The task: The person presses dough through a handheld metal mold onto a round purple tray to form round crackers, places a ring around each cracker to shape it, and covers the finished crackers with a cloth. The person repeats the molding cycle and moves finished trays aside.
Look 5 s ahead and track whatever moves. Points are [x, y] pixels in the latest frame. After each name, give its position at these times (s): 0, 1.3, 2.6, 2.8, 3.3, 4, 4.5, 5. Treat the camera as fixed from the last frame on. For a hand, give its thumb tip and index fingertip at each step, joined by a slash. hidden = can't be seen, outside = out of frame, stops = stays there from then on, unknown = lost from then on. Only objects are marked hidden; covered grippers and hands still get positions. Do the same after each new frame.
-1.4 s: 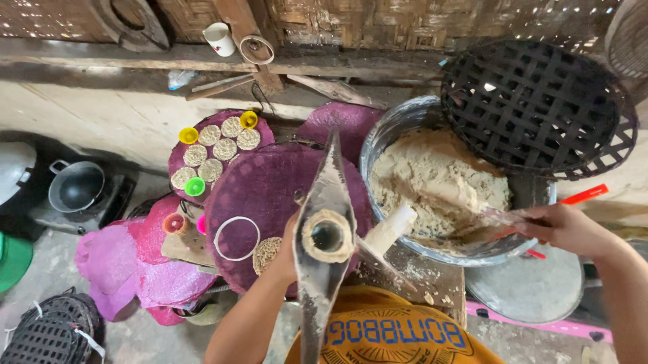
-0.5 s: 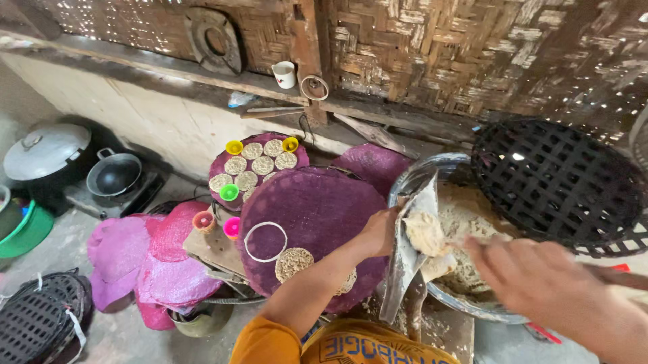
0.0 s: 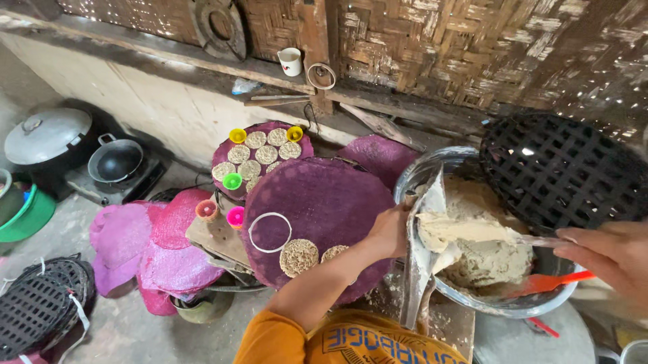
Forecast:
metal dough mold with handles: [423, 238] [418, 237] [394, 202] [429, 212] [425, 208] [387, 188] [356, 189] [339, 228]
wooden plunger with white piston: [433, 283] [433, 283] [433, 283] [433, 283] [433, 283] [433, 283] [442, 272] [301, 291]
dough-covered spatula: [496, 235] [454, 238] [501, 205] [462, 215] [472, 219] [485, 230] [514, 285] hidden
left hand: [419, 239]/[419, 218] [414, 234]/[413, 221] [404, 206]/[397, 188] [420, 206]/[416, 184] [428, 203]/[420, 186] [399, 200]/[411, 187] [379, 199]/[389, 177] [353, 240]/[356, 214]
right hand: [561, 251]/[562, 232] [501, 254]/[470, 228] [530, 244]/[544, 207] [478, 236]/[479, 225] [480, 227]/[491, 224] [504, 248]/[504, 236] [486, 265]/[428, 255] [414, 252]/[429, 169]

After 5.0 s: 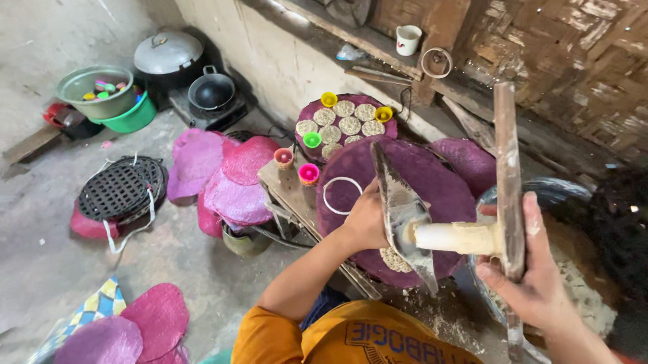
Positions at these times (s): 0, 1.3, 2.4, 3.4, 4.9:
metal dough mold with handles: [403, 217] [557, 274] [540, 232] [412, 214] [394, 210]
wooden plunger with white piston: [501, 233] outside [542, 214] [311, 117] [332, 144]
left hand: [412, 234]/[426, 210] [646, 224]/[584, 157] [420, 102]/[445, 99] [370, 135]/[389, 111] [337, 123]/[358, 124]
right hand: [480, 269]/[532, 192] [564, 349]/[559, 307] [561, 274]/[546, 292] [482, 226]/[446, 237] [449, 243]/[449, 218]

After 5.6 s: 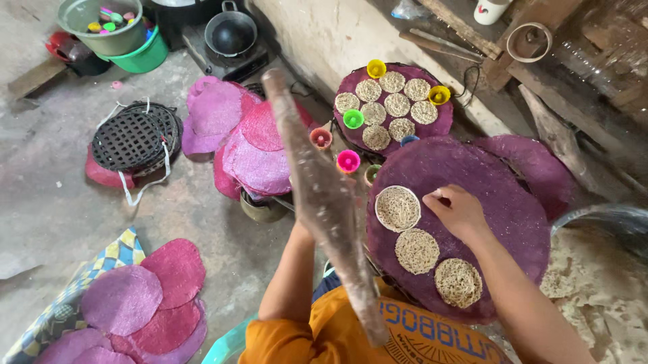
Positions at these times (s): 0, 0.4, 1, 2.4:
metal dough mold with handles: [351, 240] [302, 257] [309, 258] [313, 255]
wooden plunger with white piston: [324, 200] [256, 236] [265, 232] [272, 223]
left hand: [341, 193]/[336, 173] [290, 218]/[290, 203] [295, 204]/[298, 194] [296, 205]/[303, 198]

